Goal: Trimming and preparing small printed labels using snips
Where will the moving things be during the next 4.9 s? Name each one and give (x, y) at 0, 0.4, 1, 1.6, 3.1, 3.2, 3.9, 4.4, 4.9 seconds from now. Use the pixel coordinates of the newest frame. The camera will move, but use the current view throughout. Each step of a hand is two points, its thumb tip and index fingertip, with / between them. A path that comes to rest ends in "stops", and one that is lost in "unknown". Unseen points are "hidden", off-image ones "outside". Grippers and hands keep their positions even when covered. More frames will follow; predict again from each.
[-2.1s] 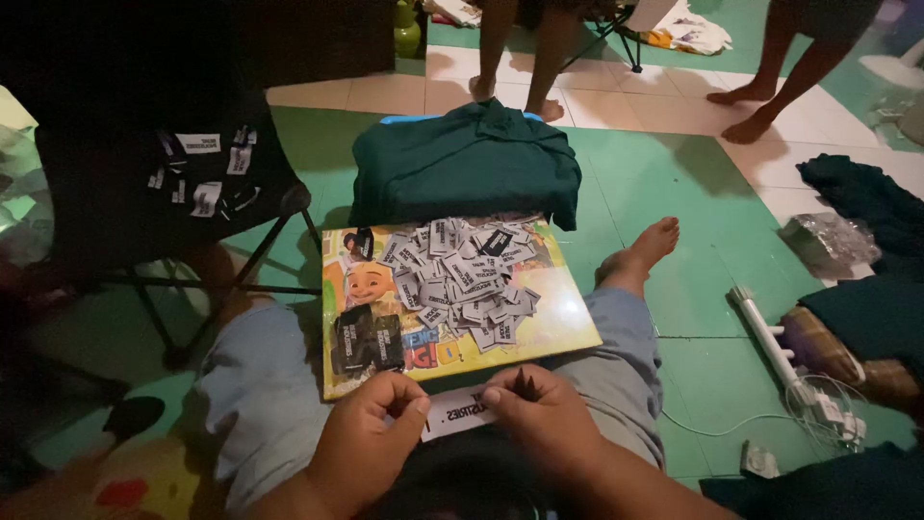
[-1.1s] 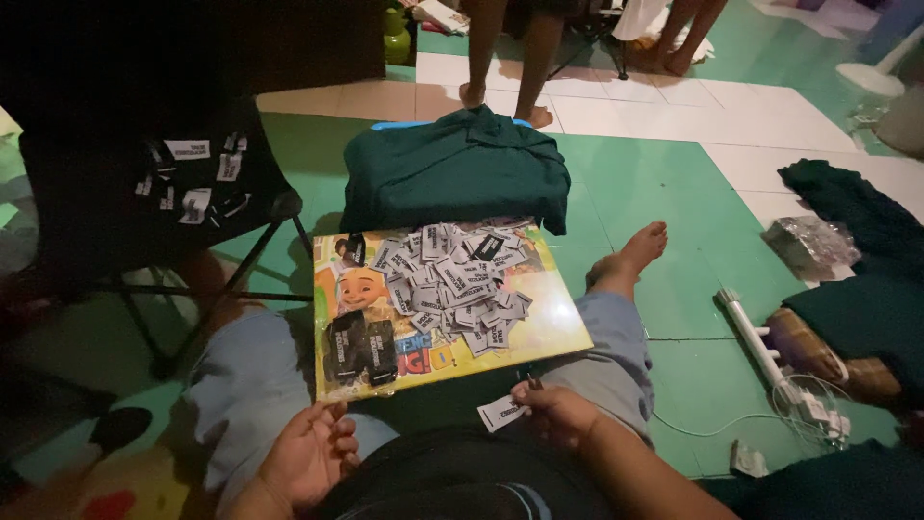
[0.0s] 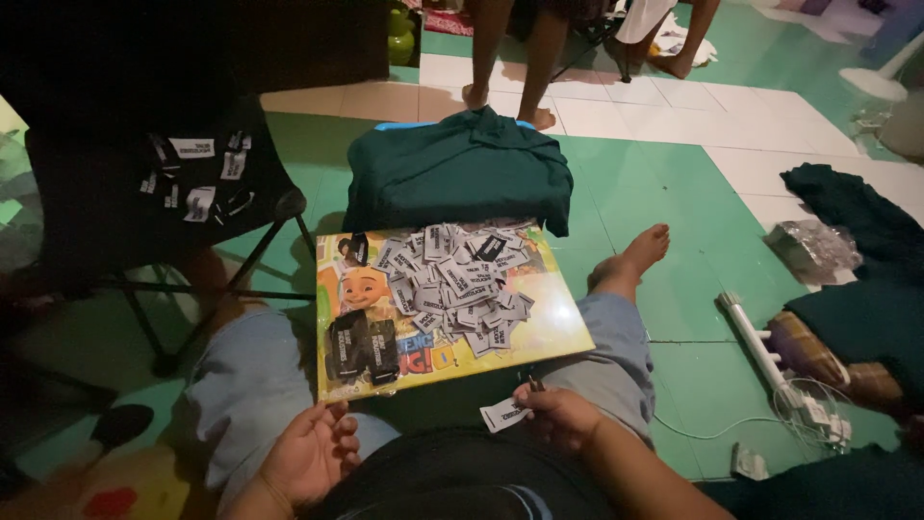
white printed label: (504, 415) (504, 414) (480, 291) stops
small thread snips: (534, 384) (534, 385) (576, 393) (620, 401) (614, 389) stops
left hand: (325, 406)/(343, 408) (327, 406)/(343, 408) (325, 404)/(343, 408) (369, 418)/(370, 410) (371, 388)/(367, 381) (366, 386)/(366, 373) (359, 394)/(360, 366) stops
right hand: (518, 397)/(518, 398) (519, 395)/(517, 396) (496, 276)/(498, 286) (617, 386)/(605, 404) (612, 359)/(600, 367) stops

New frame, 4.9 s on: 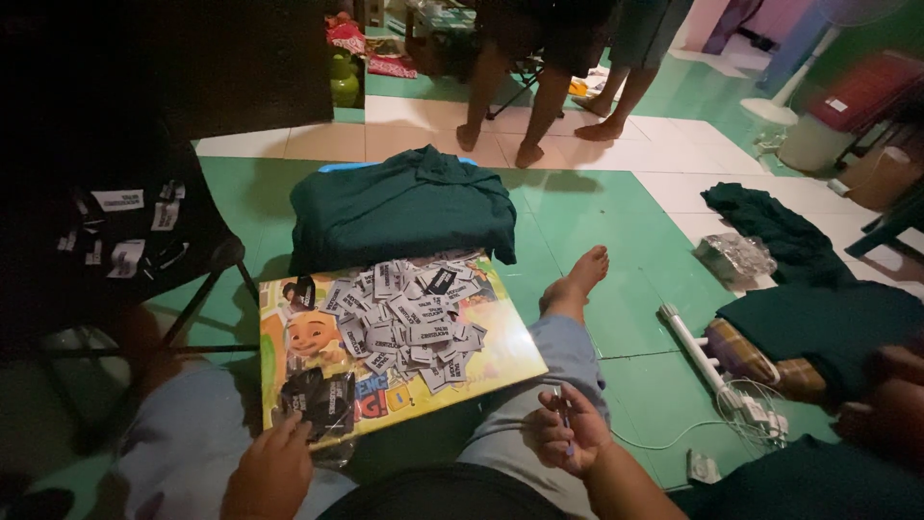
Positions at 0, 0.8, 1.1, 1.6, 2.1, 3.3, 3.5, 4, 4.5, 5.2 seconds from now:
left hand: (308, 452)/(309, 424) (307, 464)/(315, 442) (313, 471)/(314, 448) (318, 460)/(310, 458) (316, 469)/(320, 454) (319, 469)/(321, 457) (319, 468)/(320, 456) (316, 472)/(319, 458) (321, 459)/(322, 447) (363, 481)/(352, 484)

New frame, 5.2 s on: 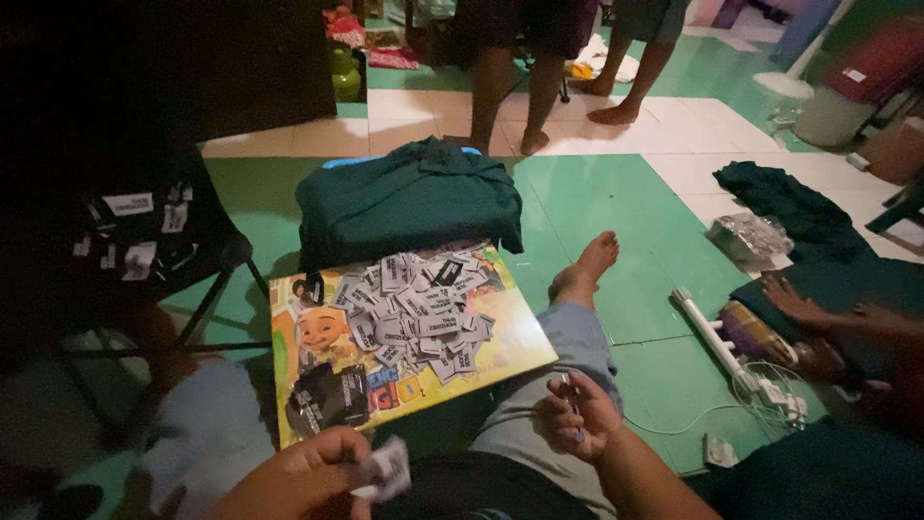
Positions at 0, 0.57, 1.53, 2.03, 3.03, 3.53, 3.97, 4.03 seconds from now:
small thread snips: (575, 406) (576, 406) (576, 409) (539, 385) (459, 441) (462, 449) (478, 438) (475, 444)
white printed label: (384, 471) (362, 462) (368, 449) (346, 499) (394, 477) (406, 466) (410, 478) (411, 486)
left hand: (376, 467)/(366, 470) (335, 410)/(377, 438) (380, 446)/(365, 419) (345, 478)/(341, 490) (402, 508)/(397, 438) (395, 461)/(396, 456) (399, 496)/(385, 422) (406, 504)/(391, 420)
right hand: (569, 375)/(558, 386) (569, 374)/(558, 383) (572, 375)/(555, 386) (534, 383)/(532, 410) (421, 467)/(437, 467) (421, 482)/(423, 469) (452, 465)/(439, 454) (445, 475)/(434, 460)

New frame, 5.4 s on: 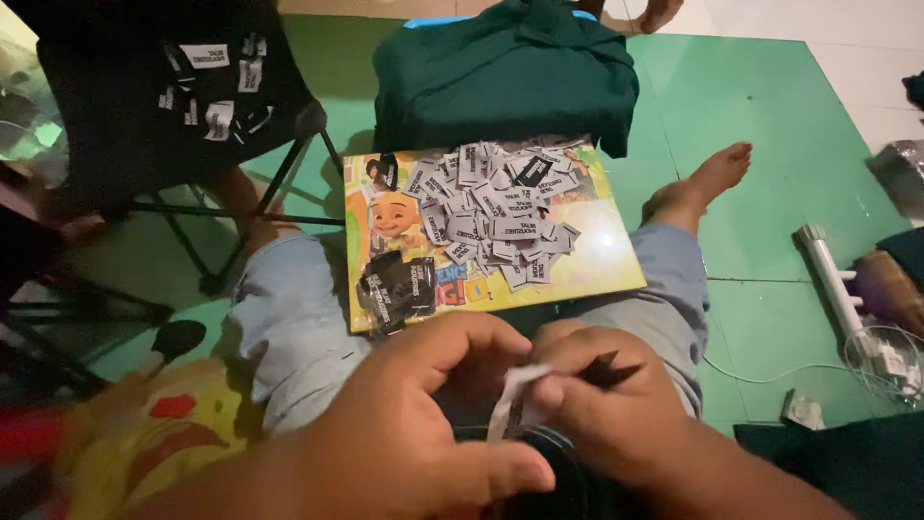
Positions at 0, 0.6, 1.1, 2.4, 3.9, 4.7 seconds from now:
small thread snips: (606, 373) (601, 415) (634, 401) (676, 392) (616, 394) (576, 413)
white printed label: (514, 400) (524, 414) (534, 427) (545, 417) (520, 407) (491, 409)
left hand: (536, 443)/(520, 362) (515, 419)/(516, 413) (515, 414)/(514, 428) (495, 432)/(498, 415) (510, 422)/(503, 402) (466, 361)/(463, 361)
right hand: (538, 392)/(529, 397) (536, 416)/(553, 429) (578, 403)/(570, 419) (615, 387)/(589, 403) (552, 403)/(550, 414) (527, 443)/(524, 431)

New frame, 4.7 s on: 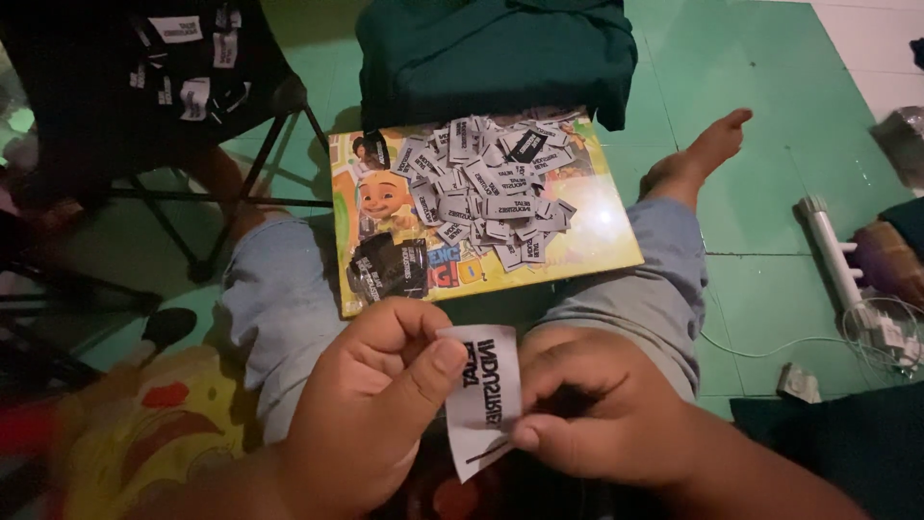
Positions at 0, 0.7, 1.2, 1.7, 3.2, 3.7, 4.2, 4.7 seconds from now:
small thread snips: (569, 400) (572, 393) (596, 363) (584, 381) (549, 370) (556, 379) (547, 388) (587, 355)
white printed label: (481, 397) (472, 402) (526, 363) (512, 409) (495, 385) (477, 386) (476, 395) (482, 365)
left hand: (454, 348)/(451, 347) (469, 367)/(439, 323) (471, 368)/(473, 330) (496, 388)/(495, 380) (501, 392)/(499, 372) (484, 372)/(484, 361) (462, 363)/(466, 361) (437, 346)/(444, 350)
right hand: (518, 432)/(515, 419) (505, 411)/(518, 406) (546, 365)/(544, 359) (527, 387)/(518, 378) (500, 394)/(511, 387) (503, 385)/(501, 390) (497, 397)/(497, 398) (533, 357)/(532, 361)

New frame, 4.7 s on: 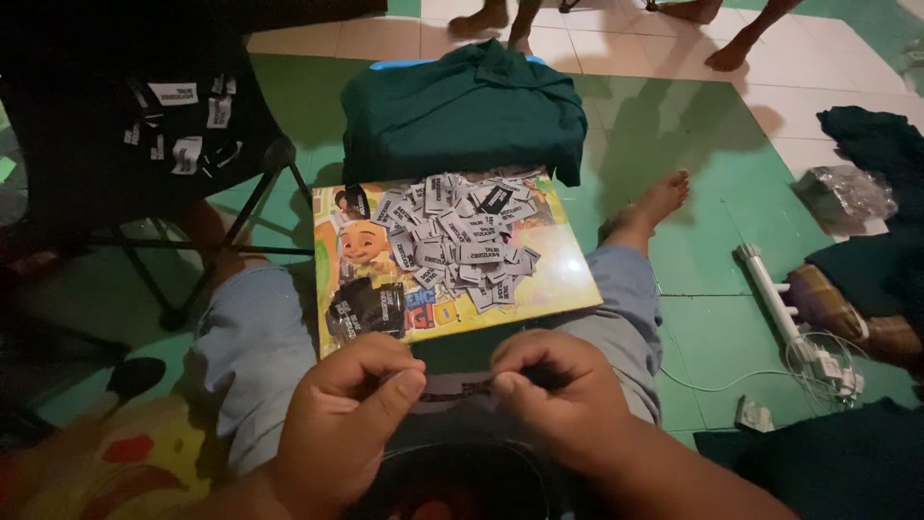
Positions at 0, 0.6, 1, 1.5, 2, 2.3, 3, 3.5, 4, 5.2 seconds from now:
small thread snips: (546, 377) (527, 390) (529, 385) (512, 398) (521, 390) (513, 395) (510, 393) (506, 396) (512, 385) (506, 388)
white printed label: (455, 390) (467, 410) (453, 398) (470, 409) (462, 416) (469, 427) (423, 394) (450, 398) (456, 387) (442, 393)
left hand: (415, 374)/(421, 379) (456, 400)/(458, 402) (441, 384)/(443, 387) (459, 401)/(459, 404) (458, 406)/(461, 387) (463, 401)/(457, 405) (372, 357)/(382, 361) (456, 406)/(450, 350) (438, 383)/(443, 386) (451, 395)/(453, 388)
right hand: (499, 380)/(499, 385) (480, 399)/(484, 403) (478, 393)/(488, 395) (465, 415)/(479, 410) (474, 401)/(480, 404) (470, 404)/(478, 406) (468, 400)/(477, 401) (475, 404)/(474, 398) (469, 394)/(476, 395) (464, 397)/(464, 396)

